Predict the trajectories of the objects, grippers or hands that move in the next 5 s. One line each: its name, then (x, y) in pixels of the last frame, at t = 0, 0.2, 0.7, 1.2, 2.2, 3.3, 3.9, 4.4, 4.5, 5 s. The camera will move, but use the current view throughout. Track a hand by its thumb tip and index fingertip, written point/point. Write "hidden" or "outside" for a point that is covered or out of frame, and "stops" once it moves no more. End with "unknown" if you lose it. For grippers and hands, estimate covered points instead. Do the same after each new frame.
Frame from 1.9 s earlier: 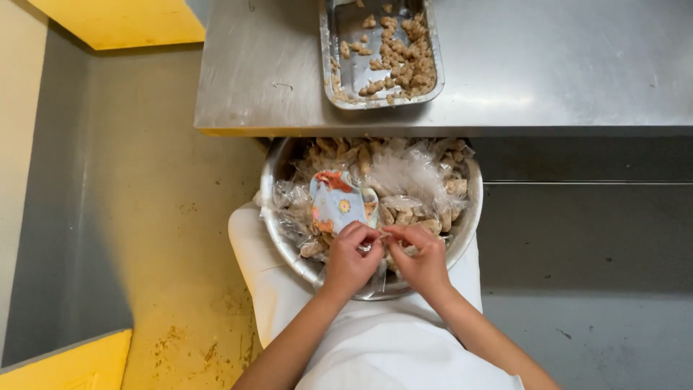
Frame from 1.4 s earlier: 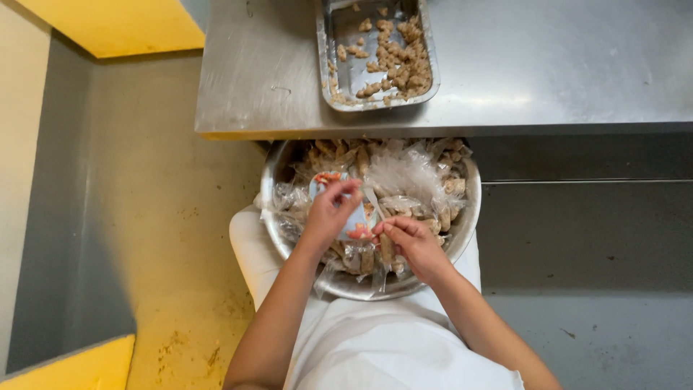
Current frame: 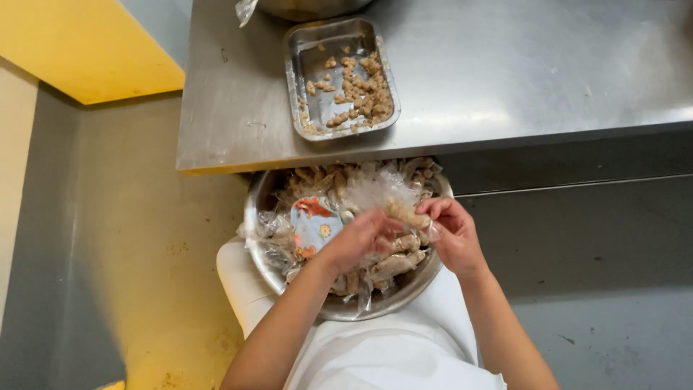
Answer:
food roll in clear plastic sleeve: (409, 216) (390, 232) (367, 237) (355, 235) (375, 219) (382, 222) (366, 240) (360, 247) (359, 249) (355, 256)
left hand: (384, 214)/(398, 223) (377, 201)/(380, 202) (365, 207)/(373, 226) (275, 133)/(253, 117) (378, 216)/(376, 214) (390, 230)/(395, 234) (362, 235)/(361, 233) (354, 245)/(355, 238) (357, 248)/(358, 241) (342, 226)/(344, 221)
right hand: (425, 223)/(434, 219) (412, 241)/(403, 222) (379, 235)/(365, 229) (365, 244)/(359, 254) (387, 208)/(383, 206) (373, 224)/(373, 211) (368, 233)/(366, 231) (360, 242)/(364, 231) (359, 246)/(360, 239) (351, 241)/(346, 240)

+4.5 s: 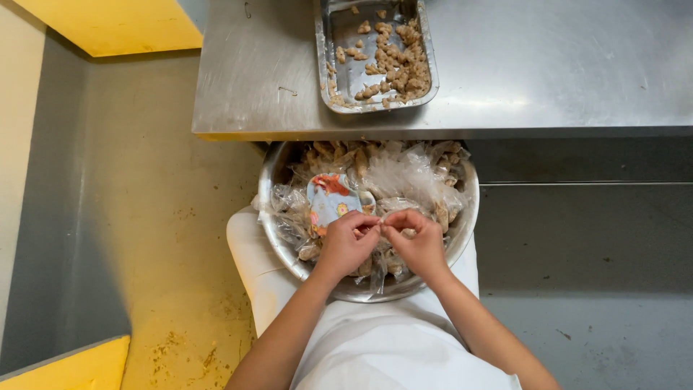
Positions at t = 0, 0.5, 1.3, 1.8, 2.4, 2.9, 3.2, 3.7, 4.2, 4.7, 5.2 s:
light blue patterned cloth: (330, 199) (330, 199) (376, 228) (364, 222) stops
food roll in clear plastic sleeve: hidden hidden hidden hidden (457, 208) (419, 214) (401, 226) (393, 219) (403, 206) (409, 202) (400, 203)
left hand: (380, 230)/(381, 223) (365, 206)/(368, 201) (357, 207)/(364, 205) (391, 178)/(407, 134) (463, 178)/(468, 180) (422, 189)/(426, 207) (302, 109)/(296, 92) (283, 134)/(289, 132) (394, 196)/(389, 200) (321, 129)/(336, 128) (406, 196)/(403, 202)
right hand: (382, 229)/(383, 221) (375, 223)/(369, 222) (383, 238)/(380, 245) (445, 209)/(471, 182) (457, 200)/(441, 185) (422, 208)/(411, 216) (410, 229)/(404, 239) (409, 211)/(404, 209) (415, 191)/(411, 192) (420, 192)/(414, 194) (394, 208)/(397, 210)

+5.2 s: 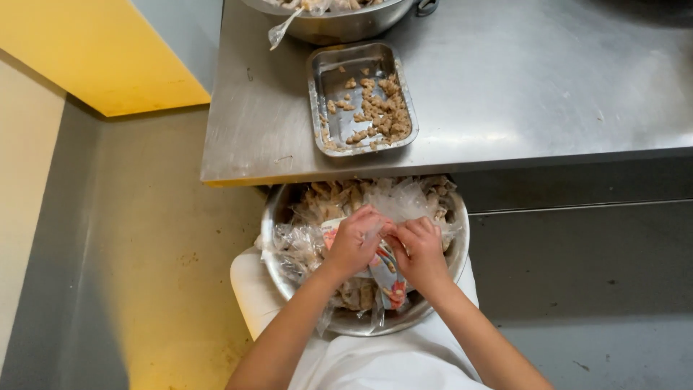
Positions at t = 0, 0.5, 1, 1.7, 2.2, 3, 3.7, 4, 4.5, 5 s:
food roll in clear plastic sleeve: (390, 233) (394, 230) (379, 248) (385, 263) (388, 264) (387, 262) (355, 54) hidden hidden hidden
food roll in clear plastic sleeve: hidden hidden hidden hidden hidden hidden hidden (431, 223) (397, 233) (383, 249)
left hand: (394, 226)/(392, 232) (379, 219)/(387, 237) (382, 229)/(381, 213) (383, 259)/(382, 254) (384, 262)/(384, 258) (388, 247)/(394, 253) (361, 94)/(343, 46) (435, 219)/(431, 205) (395, 203)/(403, 223) (316, 172)/(292, 155)
right hand: (386, 239)/(389, 240) (402, 218)/(397, 221) (387, 242)/(384, 237) (386, 256)/(390, 249) (391, 260)/(385, 249) (385, 267)/(380, 270) (434, 225)/(431, 223) (439, 222)/(434, 219) (403, 236)/(394, 240) (387, 254)/(386, 262)

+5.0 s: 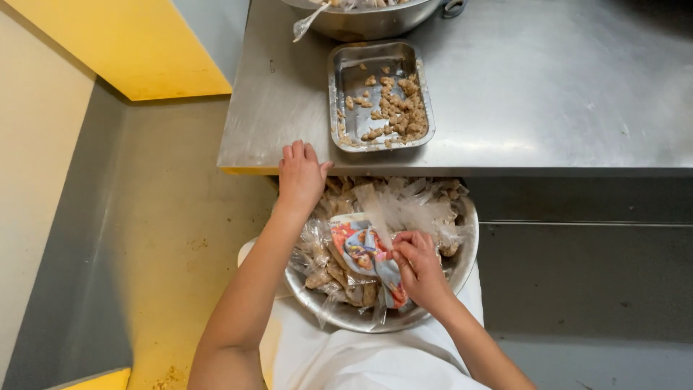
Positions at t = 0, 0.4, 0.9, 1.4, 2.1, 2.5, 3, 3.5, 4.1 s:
food roll in clear plastic sleeve: (390, 247) (392, 245) (389, 242) (393, 246) (391, 226) (389, 247) (390, 258) (387, 267) (390, 270)
left hand: (330, 167)/(307, 149) (310, 169)/(306, 148) (322, 175)/(318, 175) (382, 225)/(388, 217) (406, 247)/(413, 256) (387, 238)/(387, 230) (385, 258)/(383, 256) (382, 264)/(385, 259) (377, 237)/(379, 231)
right hand: (393, 253)/(391, 261) (396, 245)/(391, 255) (409, 229)/(403, 229) (408, 225)/(403, 224) (413, 217)/(404, 216) (391, 245)/(393, 238) (395, 251)/(395, 242) (388, 263)/(387, 258) (388, 252)/(382, 251)

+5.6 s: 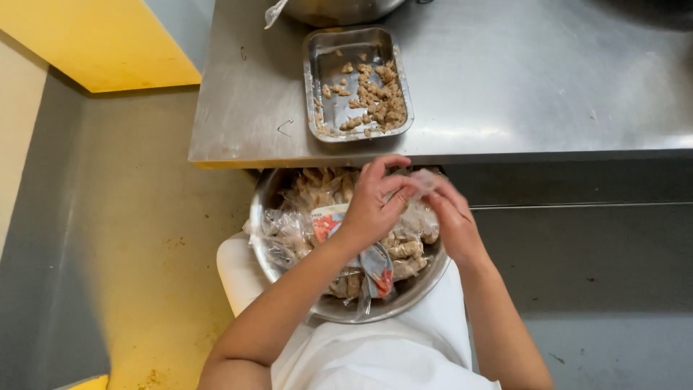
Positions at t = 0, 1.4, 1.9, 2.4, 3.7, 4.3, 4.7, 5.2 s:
food roll in clear plastic sleeve: (424, 206) (381, 228) (389, 233) (382, 228) (443, 228) (367, 246) (376, 253) (373, 257)
left hand: (416, 190)/(419, 191) (370, 217)/(372, 218) (305, 148)/(317, 143) (393, 208)/(396, 202) (343, 153)/(339, 122) (363, 224)/(367, 233) (372, 245)/(373, 245) (372, 253)/(373, 246)
right hand: (428, 194)/(412, 186) (398, 212)/(394, 211) (401, 211)/(392, 213) (384, 217)/(375, 219) (447, 226)/(440, 234) (374, 234)/(374, 229) (379, 246)/(379, 244) (376, 256)/(376, 251)

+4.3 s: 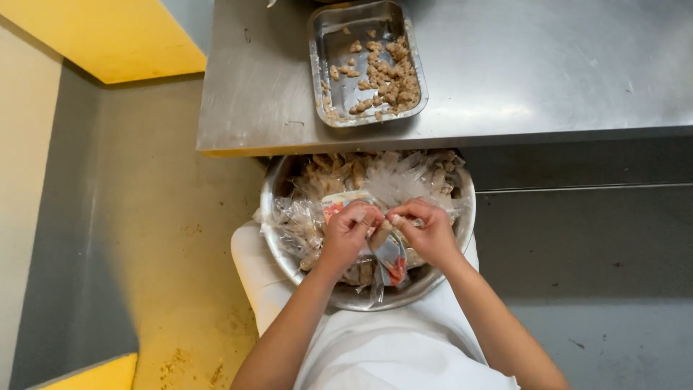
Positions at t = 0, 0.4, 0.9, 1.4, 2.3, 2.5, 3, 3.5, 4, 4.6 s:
light blue patterned cloth: (379, 241) (379, 241) (379, 241) (379, 241) (362, 201) (349, 218) stops
food roll in clear plastic sleeve: (381, 232) (391, 239) (388, 243) (387, 250) (389, 231) (382, 220) hidden hidden hidden hidden
food roll in clear plastic sleeve: hidden hidden hidden hidden hidden hidden (403, 192) (397, 221) (397, 222) (400, 217)
left hand: (378, 210)/(381, 219) (387, 231)/(387, 231) (387, 239)/(388, 231) (377, 220)/(378, 216) (349, 202)/(334, 168) (385, 245)/(390, 219) (399, 211)/(407, 177) (378, 135)/(390, 159) (340, 130)/(340, 139) (300, 144)/(303, 144)
right hand: (389, 219)/(388, 215) (395, 231)/(394, 229) (391, 242)/(391, 237) (389, 238)/(379, 237) (394, 213)/(384, 212) (417, 167)/(419, 159) (407, 179)/(404, 180) (399, 197)/(390, 194) (398, 218)/(396, 231) (420, 198)/(413, 199)

